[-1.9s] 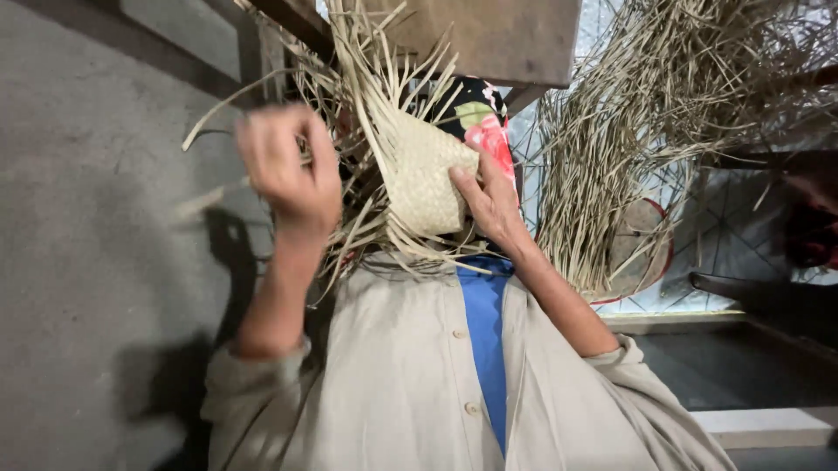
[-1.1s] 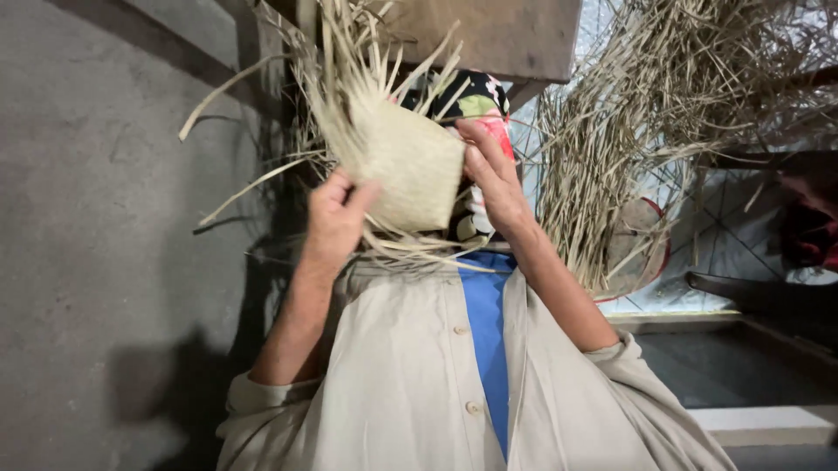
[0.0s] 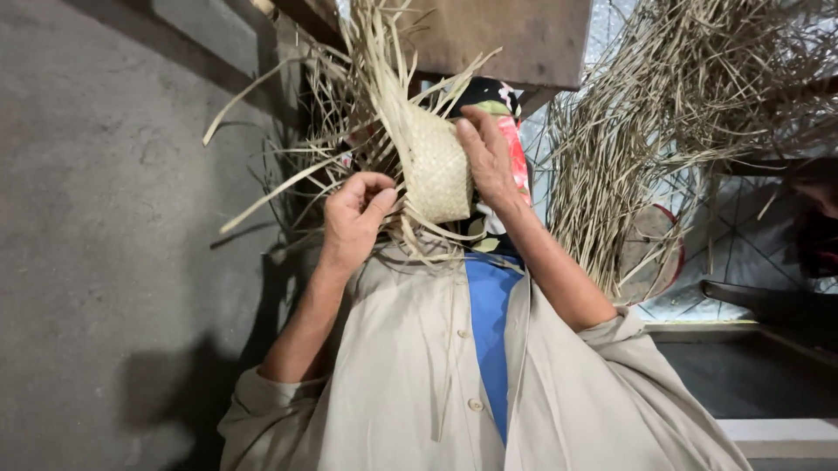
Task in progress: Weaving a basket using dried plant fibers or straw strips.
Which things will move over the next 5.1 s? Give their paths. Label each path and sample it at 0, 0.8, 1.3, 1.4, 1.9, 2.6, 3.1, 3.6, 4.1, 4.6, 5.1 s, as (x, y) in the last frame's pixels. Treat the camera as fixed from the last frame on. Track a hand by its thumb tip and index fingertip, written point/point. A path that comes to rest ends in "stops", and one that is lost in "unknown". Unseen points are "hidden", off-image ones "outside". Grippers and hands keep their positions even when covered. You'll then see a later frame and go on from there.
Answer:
partly woven straw basket: (431, 165) (434, 182) (432, 163) (428, 163) (438, 161) stops
left hand: (392, 191)/(392, 182) (394, 214)/(401, 209) (394, 206)/(392, 211) (393, 204)/(389, 208) (401, 204)/(402, 206) (404, 207)/(410, 197) (408, 208)/(406, 210) (406, 206)/(407, 210) (410, 197)/(399, 198) stops
right hand: (461, 121)/(462, 107) (458, 171)/(471, 134) (448, 181)/(464, 102) (446, 175)/(479, 103) (407, 204)/(396, 191) (410, 209)/(410, 204) (421, 178)/(418, 172) (414, 216)/(423, 209) (449, 243)/(444, 254) (434, 221)/(417, 217) (419, 205)/(412, 192)

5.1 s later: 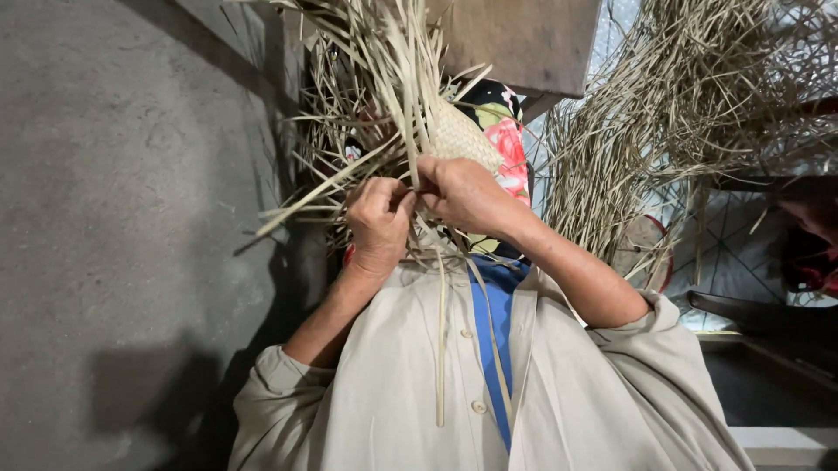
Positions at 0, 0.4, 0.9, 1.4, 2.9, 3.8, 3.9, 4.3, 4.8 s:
right hand: (427, 200)/(421, 187) (424, 197)/(423, 185) (442, 262)/(415, 245) (432, 199)/(431, 199) (410, 180)/(406, 173) (400, 149)/(395, 141) (407, 166)/(409, 157) (414, 174)/(413, 167) (446, 233)/(447, 228)

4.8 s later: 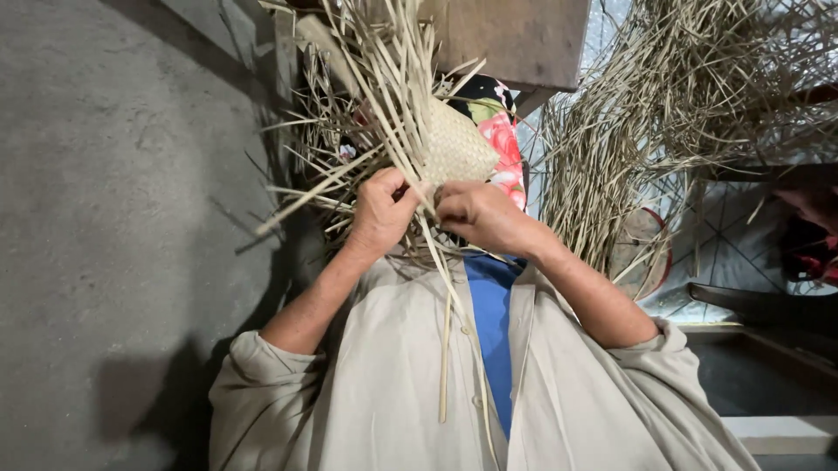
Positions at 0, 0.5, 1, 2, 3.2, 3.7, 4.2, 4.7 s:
left hand: (423, 186)/(410, 197) (426, 190)/(416, 196) (417, 190)/(400, 181) (395, 152)/(406, 181) (403, 196)/(406, 193) (405, 195)/(401, 198) (401, 191)/(400, 200) (408, 193)/(400, 207)
right hand: (441, 229)/(442, 224) (444, 220)/(441, 215) (420, 192)/(407, 185) (441, 191)/(442, 183) (424, 189)/(407, 179) (411, 183)/(400, 174) (414, 214)/(420, 212) (422, 209)/(433, 195)

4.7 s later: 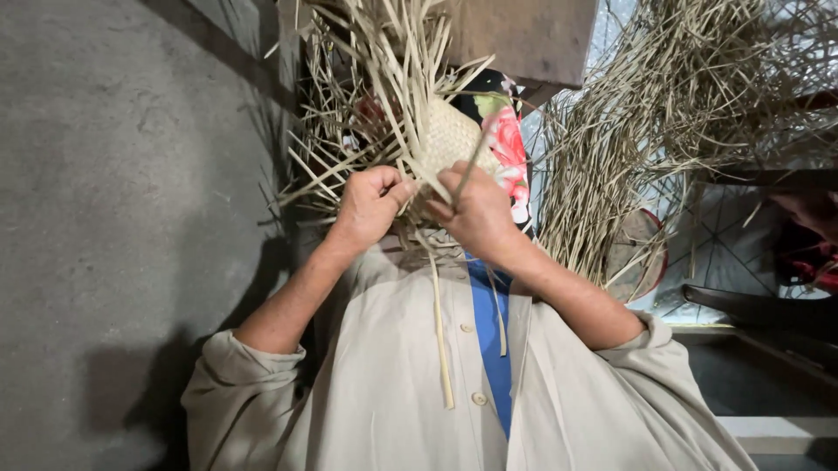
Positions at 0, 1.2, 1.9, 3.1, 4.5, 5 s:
left hand: (412, 186)/(403, 200) (413, 183)/(402, 199) (423, 179)/(412, 203) (417, 186)/(397, 172) (388, 194)/(378, 198) (394, 207)/(387, 209)
right hand: (426, 203)/(438, 189) (424, 173)/(423, 168) (433, 207)/(438, 201) (423, 191)/(416, 179) (422, 214)/(410, 213) (412, 222)/(405, 204)

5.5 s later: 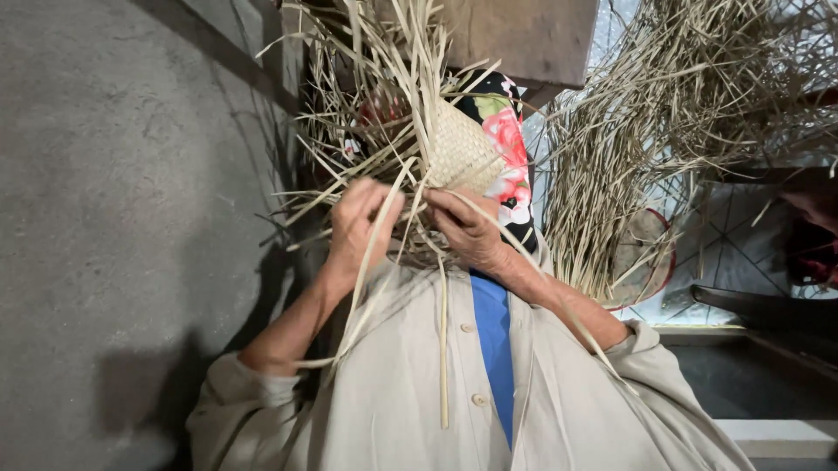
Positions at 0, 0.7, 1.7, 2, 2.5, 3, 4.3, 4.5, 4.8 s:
left hand: (399, 195)/(398, 205) (414, 174)/(415, 189) (426, 185)/(420, 187) (427, 187)/(421, 191) (417, 183)/(414, 187) (415, 189)/(408, 187) (408, 189)/(408, 190) (415, 188)/(417, 190) (417, 192)/(424, 193)
right hand: (433, 205)/(421, 194) (438, 188)/(438, 183) (490, 159)/(470, 157) (444, 200)/(456, 181) (429, 211)/(438, 222) (428, 211)/(438, 224) (407, 177)/(404, 173) (416, 167)/(417, 170) (412, 207)/(422, 205)

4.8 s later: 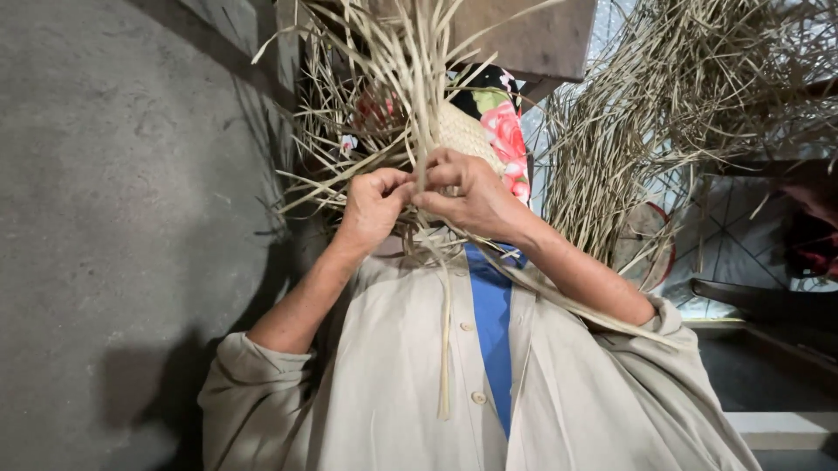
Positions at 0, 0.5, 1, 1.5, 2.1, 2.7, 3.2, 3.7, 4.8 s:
left hand: (416, 188)/(422, 189) (419, 187)/(424, 183) (430, 192)/(418, 190) (416, 184)/(418, 189) (422, 187)/(419, 192) (437, 197)/(421, 198) (423, 181)/(418, 192) (427, 184)/(417, 198) (415, 140)/(420, 155)
right hand: (411, 204)/(421, 201) (432, 211)/(434, 206) (438, 175)/(417, 163) (425, 205)/(425, 204) (444, 213)/(447, 203) (442, 189)/(433, 164) (427, 180)/(429, 170) (438, 193)/(446, 191) (440, 226)/(439, 235)

